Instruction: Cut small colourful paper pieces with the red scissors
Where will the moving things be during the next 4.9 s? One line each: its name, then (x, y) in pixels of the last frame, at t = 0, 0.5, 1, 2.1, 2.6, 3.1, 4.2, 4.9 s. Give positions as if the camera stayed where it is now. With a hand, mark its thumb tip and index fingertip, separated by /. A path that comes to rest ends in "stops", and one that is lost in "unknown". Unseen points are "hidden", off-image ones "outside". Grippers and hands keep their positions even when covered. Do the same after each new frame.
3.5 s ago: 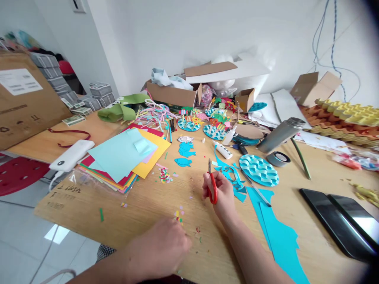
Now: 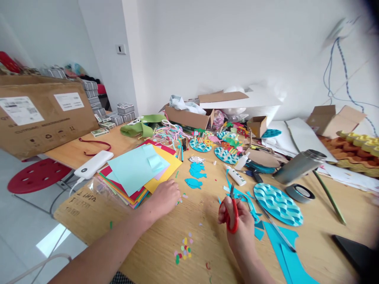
red scissors: (232, 212) (232, 213) (222, 210) (218, 210) (215, 212) (211, 216) stops
small yellow paper piece: hidden hidden (209, 201) (207, 205) (205, 206) (205, 196) stops
left hand: (175, 198)/(175, 199) (177, 193)/(176, 196) (209, 200)/(206, 203) (206, 205)/(206, 212) (203, 207)/(203, 209) (205, 194)/(204, 197) stops
right hand: (226, 199)/(226, 208) (226, 199)/(226, 207) (214, 202)/(220, 205) (209, 204)/(216, 205) (206, 205)/(213, 207) (202, 206)/(207, 212) (200, 208)/(206, 215) (200, 207)/(206, 216)

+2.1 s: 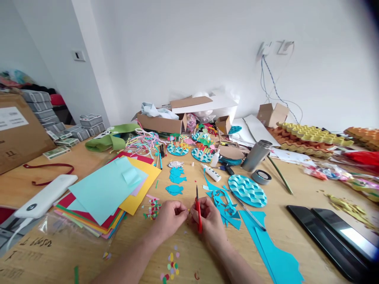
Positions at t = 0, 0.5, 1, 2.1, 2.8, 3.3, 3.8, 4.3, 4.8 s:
red scissors: (198, 213) (196, 215) (193, 221) stops
small yellow paper piece: (188, 211) (187, 211) (185, 202) stops
left hand: (188, 211)/(189, 217) (185, 213)/(186, 215) (184, 200)/(184, 203) stops
right hand: (189, 210)/(196, 208) (187, 212)/(194, 211) (183, 213)/(189, 218) (181, 217)/(188, 222) stops

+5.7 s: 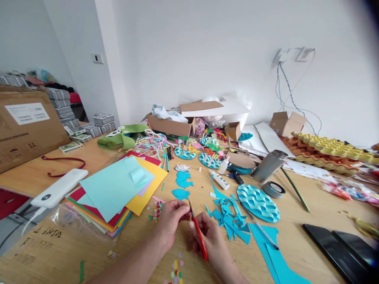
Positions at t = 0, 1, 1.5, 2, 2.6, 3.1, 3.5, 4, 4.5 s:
red scissors: (198, 231) (198, 231) (198, 232) (198, 231) (205, 224) (203, 225) (205, 224) (199, 231) (199, 231)
small yellow paper piece: (189, 207) (190, 208) (189, 208) (189, 208) (194, 216) (194, 219) (196, 219) (189, 209) (191, 209)
left hand: (191, 207)/(189, 209) (190, 208)/(189, 210) (190, 208)/(189, 209) (190, 207)/(189, 210) (193, 218)/(193, 220) (193, 221)/(192, 224) (194, 220)/(193, 221) (189, 206)/(187, 206) (191, 210)/(189, 212)
right hand: (187, 222)/(196, 229) (187, 221)/(196, 229) (187, 222)/(195, 230) (187, 222)/(196, 229) (194, 218)/(203, 219) (192, 219)/(202, 220) (195, 216)/(204, 218) (187, 223)/(195, 228) (187, 223)/(195, 228)

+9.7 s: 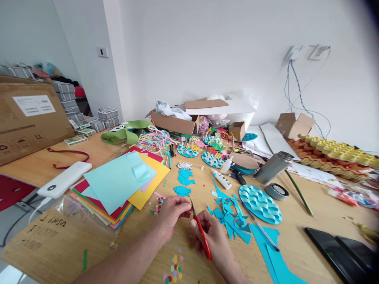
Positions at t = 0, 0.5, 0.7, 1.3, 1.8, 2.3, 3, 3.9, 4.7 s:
red scissors: (201, 230) (201, 230) (201, 230) (201, 230) (200, 230) (212, 223) (207, 226) (201, 230) (201, 230)
small yellow paper piece: (191, 207) (191, 207) (191, 207) (192, 207) (191, 206) (196, 214) (192, 209) (193, 205) (193, 205)
left hand: (193, 206)/(191, 208) (192, 206)/(191, 208) (192, 206)/(192, 208) (193, 207)/(191, 209) (192, 206)/(190, 206) (196, 216)/(195, 218) (194, 209)/(193, 211) (194, 205)/(193, 207) (194, 206)/(192, 208)
right hand: (188, 221)/(198, 227) (189, 221)/(198, 228) (188, 221)/(198, 228) (188, 222)/(198, 228) (188, 222)/(198, 228) (200, 213)/(207, 215) (198, 213)/(203, 220) (190, 220)/(196, 226) (190, 219)/(197, 227)

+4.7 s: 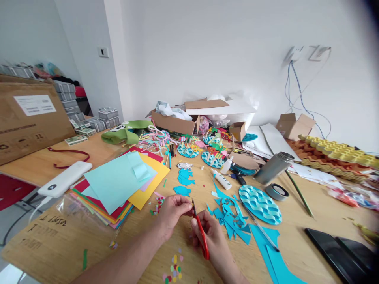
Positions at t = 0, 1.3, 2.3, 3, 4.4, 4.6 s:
red scissors: (201, 230) (200, 230) (209, 224) stops
small yellow paper piece: (193, 205) (191, 206) (179, 275) stops
left hand: (194, 206)/(192, 208) (192, 205)/(191, 207) (181, 271)/(180, 276) (168, 189)/(169, 192) (164, 198)/(162, 201) (165, 199)/(163, 201)
right hand: (190, 219)/(197, 227) (188, 222)/(197, 228) (200, 211)/(206, 221) stops

